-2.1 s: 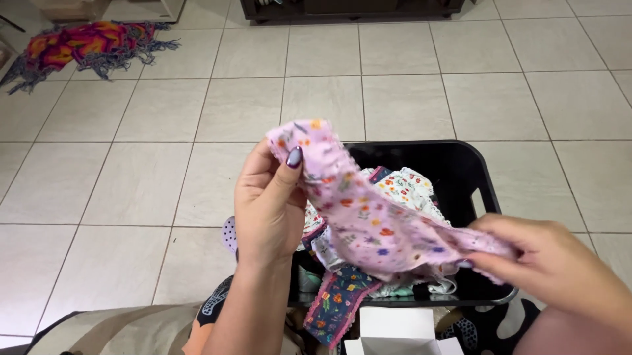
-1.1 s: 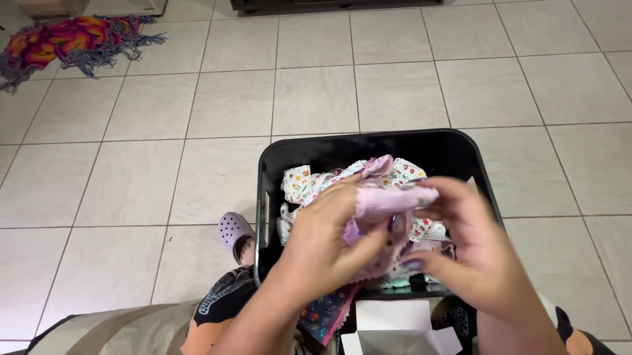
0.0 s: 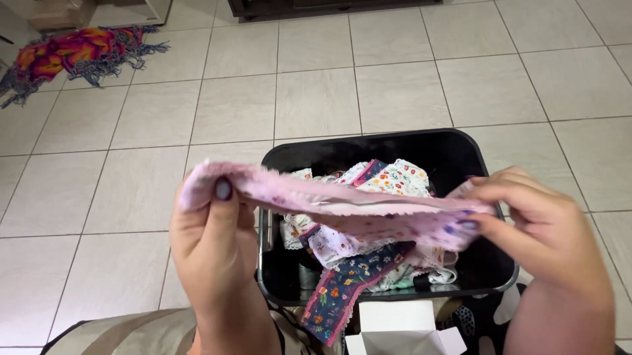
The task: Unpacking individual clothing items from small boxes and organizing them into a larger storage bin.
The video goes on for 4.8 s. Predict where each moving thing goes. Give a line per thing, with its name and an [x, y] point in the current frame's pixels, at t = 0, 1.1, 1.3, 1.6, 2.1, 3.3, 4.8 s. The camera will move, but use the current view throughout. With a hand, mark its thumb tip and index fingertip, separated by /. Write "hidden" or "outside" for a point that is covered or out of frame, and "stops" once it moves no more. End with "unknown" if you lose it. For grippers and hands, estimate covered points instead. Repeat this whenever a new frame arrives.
pink floral underwear: [346, 209] [465, 299] [438, 276] [407, 241] [421, 260] [421, 253] [445, 240]
left hand: [225, 190]/[222, 170] [421, 290]/[420, 263] [368, 247]/[368, 247] [355, 230]/[341, 224] [390, 253]/[357, 234] [407, 299]/[380, 306] [409, 281]/[419, 270]
right hand: [473, 216]/[465, 206] [505, 272]/[496, 247] [496, 250]/[480, 230] [490, 235]/[464, 215] [504, 247]/[473, 242] [431, 285]/[434, 269] [481, 266]/[471, 267]

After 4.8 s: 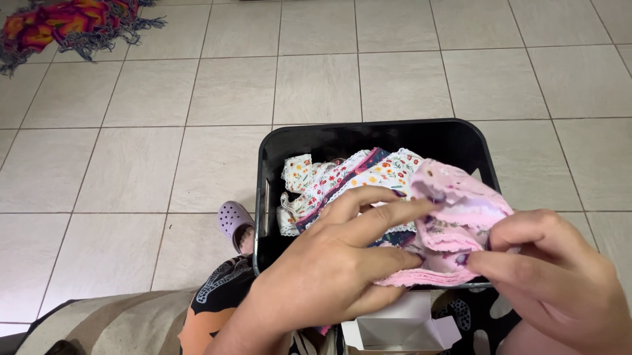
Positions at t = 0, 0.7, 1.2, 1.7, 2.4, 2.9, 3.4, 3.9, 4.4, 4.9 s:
pink floral underwear: [446, 232] [441, 244] [455, 245] [439, 240] [429, 259] [438, 266] [448, 262] [449, 266] [453, 241] [472, 239]
left hand: [407, 273]/[418, 262] [424, 281]/[430, 258] [423, 265]/[443, 250] [429, 256]/[427, 240] [412, 255]/[396, 229] [432, 284]/[405, 241] [420, 271]/[408, 247] [427, 276]/[419, 235] [429, 260]/[399, 250] [417, 286]/[427, 189]
right hand: [481, 260]/[470, 261] [461, 281]/[472, 272] [458, 287]/[489, 234] [467, 265]/[471, 217] [465, 268]/[468, 257] [461, 251]/[455, 243] [463, 257]/[462, 248] [469, 266]/[475, 251] [474, 247]/[490, 210] [481, 259]/[506, 220]

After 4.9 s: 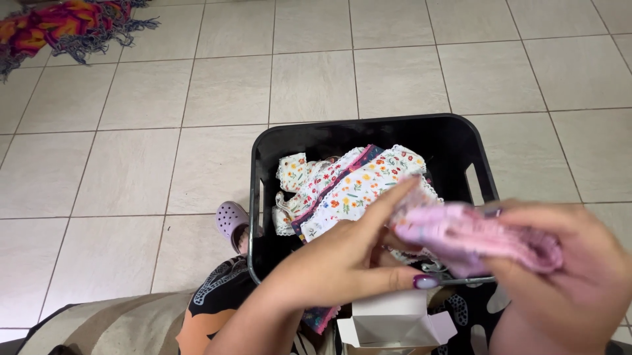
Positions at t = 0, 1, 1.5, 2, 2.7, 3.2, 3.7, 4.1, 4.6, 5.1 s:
pink floral underwear: [464, 235] [420, 265] [426, 174] [400, 202] [390, 335] [401, 311] [410, 345] [399, 350] [464, 346] outside
small kraft box with window: [393, 328] [393, 328] [393, 328] [393, 328] [393, 328] [398, 335] [414, 348] [407, 350] [431, 328] [427, 339]
left hand: [410, 283]/[419, 185] [409, 265]/[379, 259] [409, 217]/[392, 147] [401, 222]/[396, 178] outside/[365, 318] [387, 350]/[374, 338] outside outside/[393, 354] outside/[378, 334] [373, 346]/[362, 307]
right hand: [474, 254]/[498, 215] [453, 252]/[445, 227] [442, 191]/[471, 158] [433, 219]/[435, 201] [424, 323]/[427, 309] [435, 321]/[431, 305] [437, 347]/[437, 347] [409, 347]/[409, 344] [496, 335]/[499, 337] outside/[451, 329]

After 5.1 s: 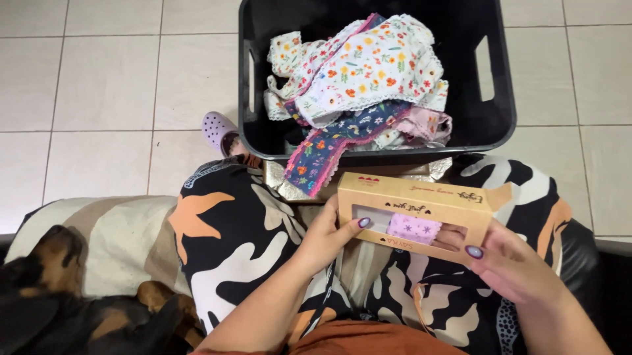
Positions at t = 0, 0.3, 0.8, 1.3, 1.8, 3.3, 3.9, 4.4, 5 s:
pink floral underwear: [414, 229] [402, 234] [374, 232] [376, 228] [383, 229] hidden hidden hidden hidden
navy floral underwear with pink trim: [334, 140] [334, 140] [334, 140] [334, 140] [334, 140] outside outside [414, 22] [417, 65]
small kraft box with window: [415, 219] [425, 224] [428, 228] [422, 205] [384, 208] [402, 135] stops
left hand: [364, 221]/[354, 193] [367, 230]/[364, 202] [370, 237]/[359, 187] [373, 243]/[374, 225] [311, 225]/[320, 218] outside outside outside [424, 37]/[398, 34]
right hand: [473, 246]/[441, 201] [468, 266]/[430, 221] [475, 258]/[405, 210] [479, 213]/[468, 203] [388, 204]/[372, 197] outside outside outside [466, 68]/[471, 68]

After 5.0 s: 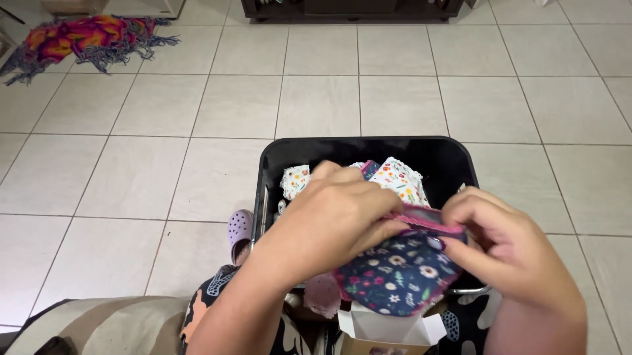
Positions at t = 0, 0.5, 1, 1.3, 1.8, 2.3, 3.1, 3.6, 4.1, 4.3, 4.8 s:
navy floral underwear with pink trim: [400, 261] [411, 250] [414, 242] [417, 247] [419, 252] [429, 259] [430, 245] [432, 232] [438, 249] [439, 252] [435, 247]
left hand: [405, 231]/[385, 221] [373, 239]/[358, 222] [413, 286]/[380, 266] [402, 246]/[394, 237] [403, 242]/[411, 230] [418, 284]/[413, 263] [419, 239]/[405, 228] [418, 221]/[392, 192] [423, 245]/[438, 186] [429, 244]/[417, 219] [427, 243]/[393, 220]
right hand: [445, 241]/[450, 242] [460, 255]/[453, 242] [435, 243]/[418, 215] [446, 254]/[455, 244] [445, 260]/[466, 268] [448, 277]/[473, 289] [448, 251]/[458, 191] [455, 239]/[465, 220] [462, 247]/[467, 227] [458, 248]/[462, 228] [454, 243]/[466, 224]

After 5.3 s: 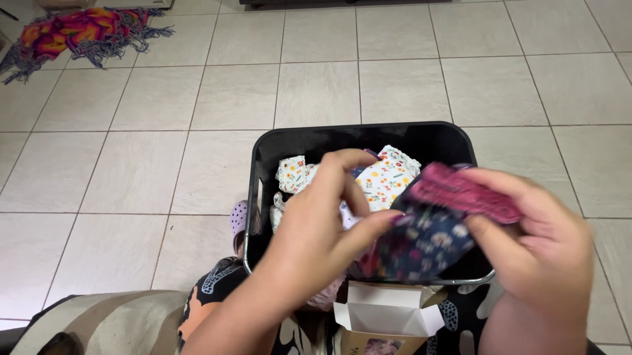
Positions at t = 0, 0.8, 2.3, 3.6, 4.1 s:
navy floral underwear with pink trim: [436, 225] [422, 254] [408, 186] [392, 298] [391, 317]
small kraft box with window: [385, 323] [385, 323] [385, 323] [385, 323] [394, 333]
left hand: [392, 221]/[378, 164] [388, 244]/[415, 222] [413, 191]/[403, 168] [378, 354]/[361, 343] [379, 336]/[368, 332]
right hand: [467, 214]/[473, 175] [445, 289]/[432, 254] [436, 176]/[434, 171] [415, 301]/[404, 288] [405, 321]/[394, 313]

